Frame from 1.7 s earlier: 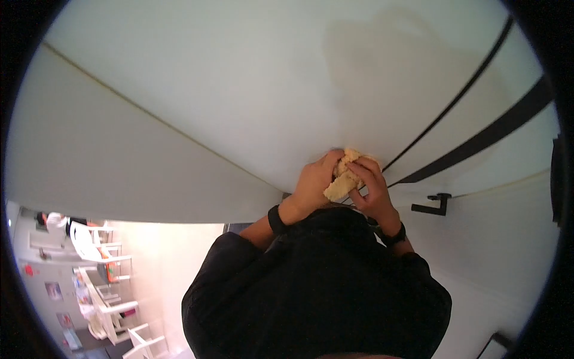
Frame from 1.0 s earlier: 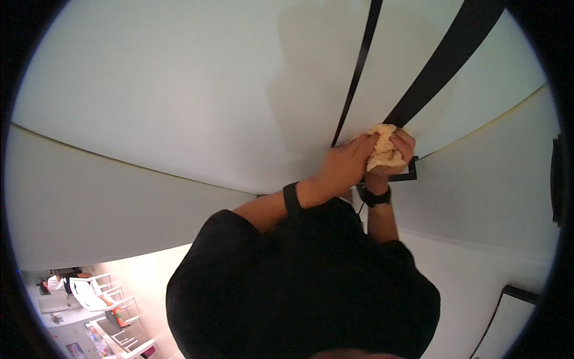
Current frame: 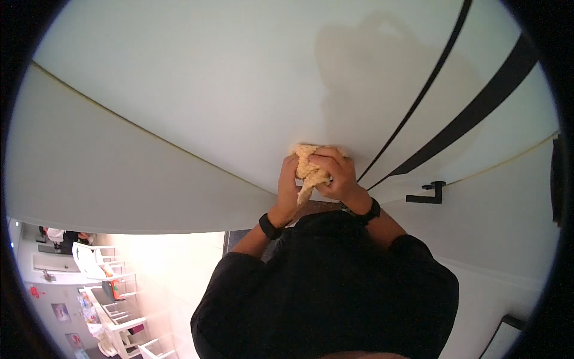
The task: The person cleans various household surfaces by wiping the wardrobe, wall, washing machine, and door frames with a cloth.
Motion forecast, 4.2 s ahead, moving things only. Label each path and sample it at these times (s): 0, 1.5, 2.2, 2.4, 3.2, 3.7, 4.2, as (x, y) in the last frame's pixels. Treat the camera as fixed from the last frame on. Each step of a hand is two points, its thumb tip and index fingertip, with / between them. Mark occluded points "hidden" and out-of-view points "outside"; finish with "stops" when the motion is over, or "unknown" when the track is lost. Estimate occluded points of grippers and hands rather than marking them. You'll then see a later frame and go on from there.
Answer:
pale yellow cloth: (310, 170) (166, 223) (115, 231) (129, 237) (139, 230) (137, 178) (169, 203)
left hand: (314, 175)/(306, 155) (179, 235)/(163, 218) (130, 252)/(111, 248) (141, 249)/(124, 243) (152, 247)/(143, 241) (149, 200)/(133, 182) (175, 220)/(164, 204)
right hand: (311, 176)/(313, 156) (169, 234)/(159, 222) (125, 254)/(113, 243) (137, 252)/(128, 243) (135, 240)/(136, 232) (142, 178)/(143, 175) (177, 201)/(175, 194)

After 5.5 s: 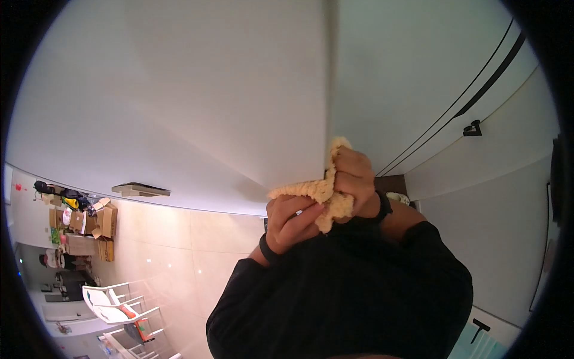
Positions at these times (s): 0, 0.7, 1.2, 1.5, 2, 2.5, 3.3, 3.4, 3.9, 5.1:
pale yellow cloth: (324, 191) (314, 204) (313, 199) (309, 201) (235, 204) (219, 204) (157, 208) (146, 207) (195, 209) (304, 203)
left hand: (318, 206)/(320, 205) (309, 213)/(313, 212) (307, 216)/(309, 211) (301, 218)/(303, 214) (233, 220)/(227, 207) (226, 217)/(212, 206) (164, 215)/(151, 210) (151, 214)/(138, 208) (199, 221)/(188, 209) (291, 218)/(293, 212)
right hand: (316, 195)/(329, 186) (302, 212)/(311, 193) (298, 208)/(312, 197) (293, 211)/(305, 199) (223, 218)/(228, 211) (203, 212)/(210, 209) (158, 226)/(148, 218) (149, 226)/(138, 219) (195, 226)/(190, 218) (293, 223)/(300, 215)

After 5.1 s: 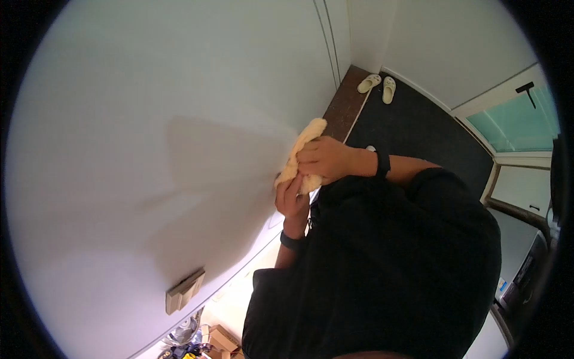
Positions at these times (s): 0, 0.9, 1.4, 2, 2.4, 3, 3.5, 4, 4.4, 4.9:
pale yellow cloth: (297, 159) (453, 45) (503, 36) hidden hidden hidden hidden (539, 102) stops
left hand: (304, 180)/(298, 174) (461, 49)/(447, 35) (498, 37)/(503, 32) unknown
right hand: (308, 181)/(304, 169) (452, 49)/(454, 44) unknown

